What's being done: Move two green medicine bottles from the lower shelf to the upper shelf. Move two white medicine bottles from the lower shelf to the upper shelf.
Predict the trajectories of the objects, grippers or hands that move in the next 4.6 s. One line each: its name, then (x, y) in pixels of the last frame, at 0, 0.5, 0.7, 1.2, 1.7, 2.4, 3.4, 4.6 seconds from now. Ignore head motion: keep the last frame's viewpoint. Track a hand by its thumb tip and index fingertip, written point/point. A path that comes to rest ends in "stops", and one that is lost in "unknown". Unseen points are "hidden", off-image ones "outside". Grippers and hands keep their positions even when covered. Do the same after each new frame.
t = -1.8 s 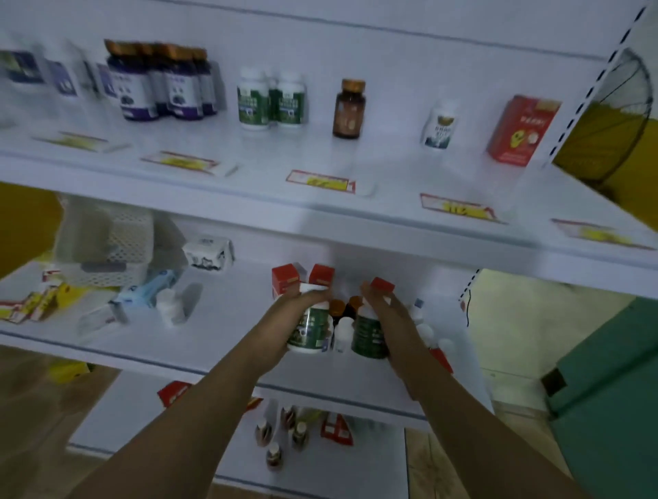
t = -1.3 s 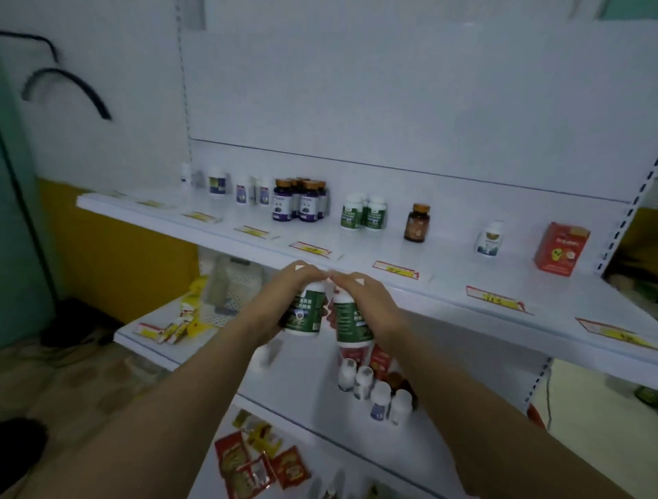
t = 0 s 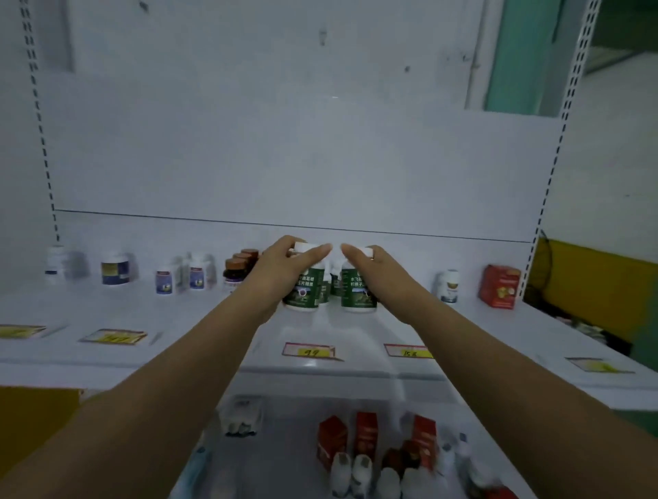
green-labeled medicine bottle: (306, 280) (320, 290) (319, 293) (324, 291) (325, 291) (325, 288) (319, 285) (319, 285)
green-labeled medicine bottle: (358, 282) (356, 282) (350, 284) (344, 284) stops
left hand: (330, 244)/(316, 249) (335, 273)/(321, 267) (334, 282)/(319, 273) (338, 279)/(321, 272) (337, 298)/(317, 278) (332, 297)/(314, 278) (348, 305)/(330, 300) outside
right hand: (335, 238)/(341, 259) (351, 259)/(357, 261) (340, 268)/(352, 268) (333, 271)/(348, 270) (333, 280)/(350, 273) (332, 290)/(345, 281) (356, 296)/(367, 294) outside/(489, 491)

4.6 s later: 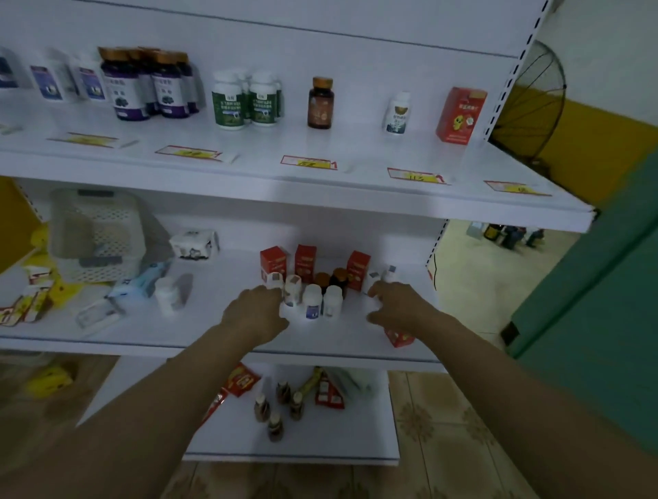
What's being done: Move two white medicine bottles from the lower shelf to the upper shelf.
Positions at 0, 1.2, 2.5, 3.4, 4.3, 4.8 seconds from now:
small white bottle with dark green print: (275, 282) (274, 286) (201, 147) (376, 93) (398, 120) (399, 120)
small white bottle with dark green print: (293, 290) (289, 284) (282, 152) (449, 86) (419, 118) (418, 119)
left hand: (286, 318)/(278, 299) (277, 295)/(272, 279) (218, 30)/(245, 94) (413, 37)/(394, 61) (417, 103)/(401, 101) (417, 104)/(400, 100)
right hand: (369, 313)/(370, 293) (287, 291)/(298, 272) (240, 76)/(237, 105) (430, 14)/(435, 66) (411, 94)/(419, 95) (410, 98)/(418, 94)

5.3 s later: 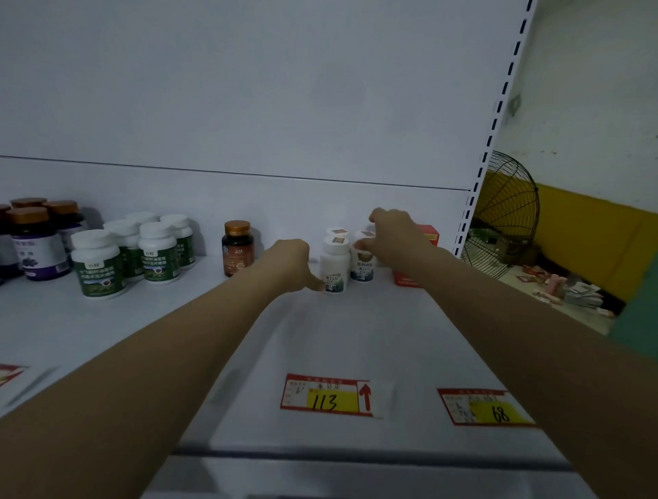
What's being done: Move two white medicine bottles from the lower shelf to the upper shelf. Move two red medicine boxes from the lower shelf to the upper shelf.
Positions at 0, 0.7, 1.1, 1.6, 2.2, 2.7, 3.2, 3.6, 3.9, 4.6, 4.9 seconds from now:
red medicine box: (179, 451) (179, 451) (179, 451) (179, 451) (179, 451) (188, 446) (132, 471) outside outside hidden hidden
red medicine box: (235, 436) (235, 436) (235, 436) (235, 436) (235, 436) (234, 435) (190, 453) outside outside hidden hidden
left hand: (327, 283)/(305, 263) (231, 350)/(208, 326) outside outside (167, 478)/(152, 452) (190, 450)/(182, 432) (148, 432)/(143, 424) outside outside unknown
right hand: (354, 240)/(372, 221) (349, 333)/(371, 318) outside outside (235, 445)/(233, 445) (233, 440)/(251, 407) (187, 436)/(201, 420) outside outside unknown

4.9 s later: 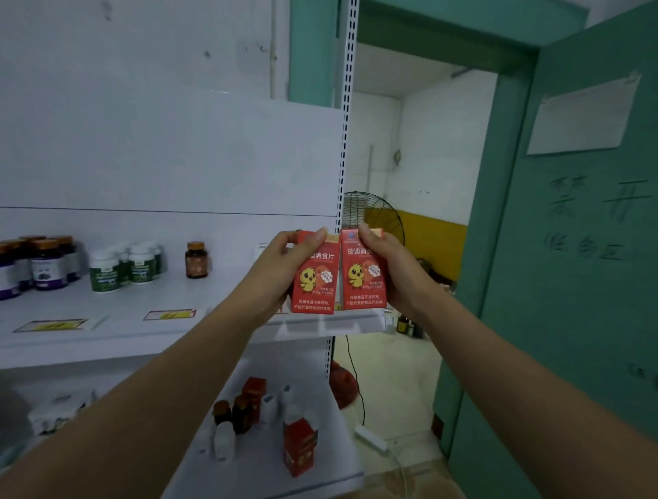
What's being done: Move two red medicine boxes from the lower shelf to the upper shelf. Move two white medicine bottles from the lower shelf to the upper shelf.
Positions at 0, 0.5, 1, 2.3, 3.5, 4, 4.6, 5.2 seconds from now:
red medicine box: (316, 274) (320, 257) (318, 259) stops
red medicine box: (364, 270) (350, 257) (340, 253) (330, 252) (334, 252) (334, 252) hidden hidden
left hand: (325, 231)/(317, 237) (330, 238)/(314, 235) (325, 253)/(316, 247) (321, 264)/(307, 250) (292, 294)/(282, 298) (164, 491)/(143, 483) outside (37, 482)/outside
right hand: (352, 229)/(349, 239) (345, 233)/(345, 235) (336, 240)/(335, 238) (324, 247)/(324, 240) (339, 300)/(341, 293) (245, 443)/(250, 425) (167, 493)/(187, 464) (201, 447)/(240, 421)

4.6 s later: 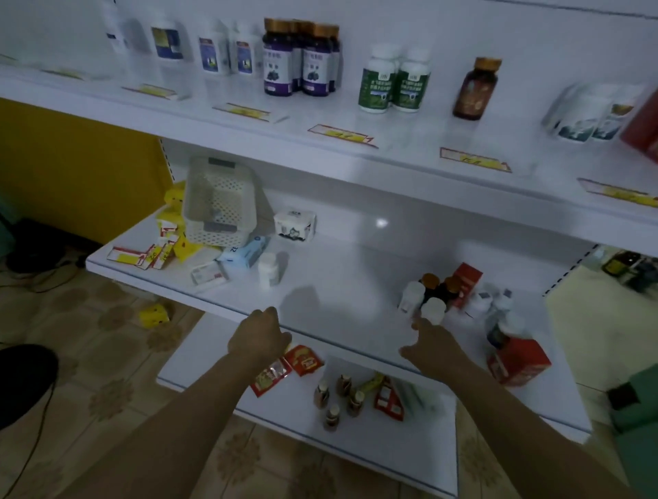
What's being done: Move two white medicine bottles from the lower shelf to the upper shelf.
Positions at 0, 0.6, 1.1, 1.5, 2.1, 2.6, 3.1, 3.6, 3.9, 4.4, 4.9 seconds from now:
white bottle with blue label: (268, 270) (268, 265) (300, 275) (297, 251) (109, 180) (54, 9) outside outside (145, 20) (170, 27) (169, 31)
white bottle with blue label: (432, 312) (433, 310) (392, 306) (350, 248) (213, 185) (189, 31) (138, 9) outside (184, 19) (215, 36) (210, 36)
left hand: (289, 330)/(273, 323) (285, 273)/(257, 264) (307, 274)/(306, 263) (320, 223)/(323, 237) (140, 115)/(159, 150) outside outside outside (168, 11)/(173, 9) (202, 25)/(192, 18) (199, 28)/(195, 24)
right hand: (401, 350)/(414, 329) (407, 310)/(449, 305) (382, 310)/(396, 294) (347, 238)/(346, 235) (178, 147)/(185, 155) outside outside outside outside/(206, 8) (218, 17)/(241, 29) (220, 29)/(241, 31)

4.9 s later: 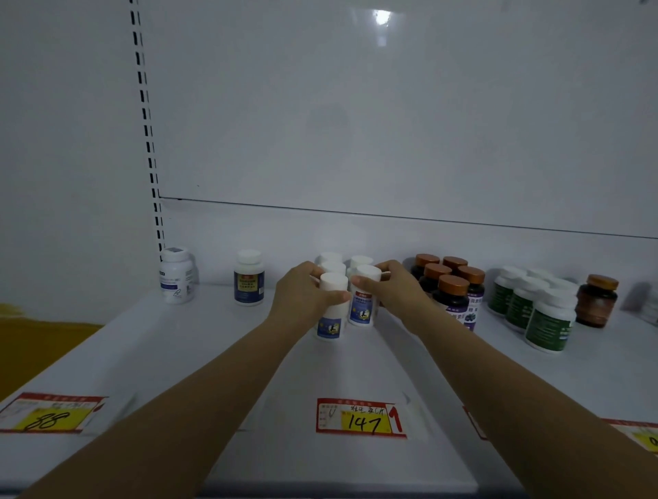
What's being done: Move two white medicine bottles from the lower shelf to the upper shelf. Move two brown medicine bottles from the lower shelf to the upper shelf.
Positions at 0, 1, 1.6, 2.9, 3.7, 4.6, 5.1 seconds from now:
brown medicine bottle with orange cap: (583, 498) (583, 498) (583, 498) (583, 498) outside outside outside
left hand: (348, 290)/(327, 278) (341, 333)/(324, 310) (511, 418)/(483, 420) outside (585, 494)/(567, 485) outside outside
right hand: (352, 277)/(368, 273) (353, 299)/(375, 284) (549, 422)/(536, 388) outside outside/(591, 478) outside outside

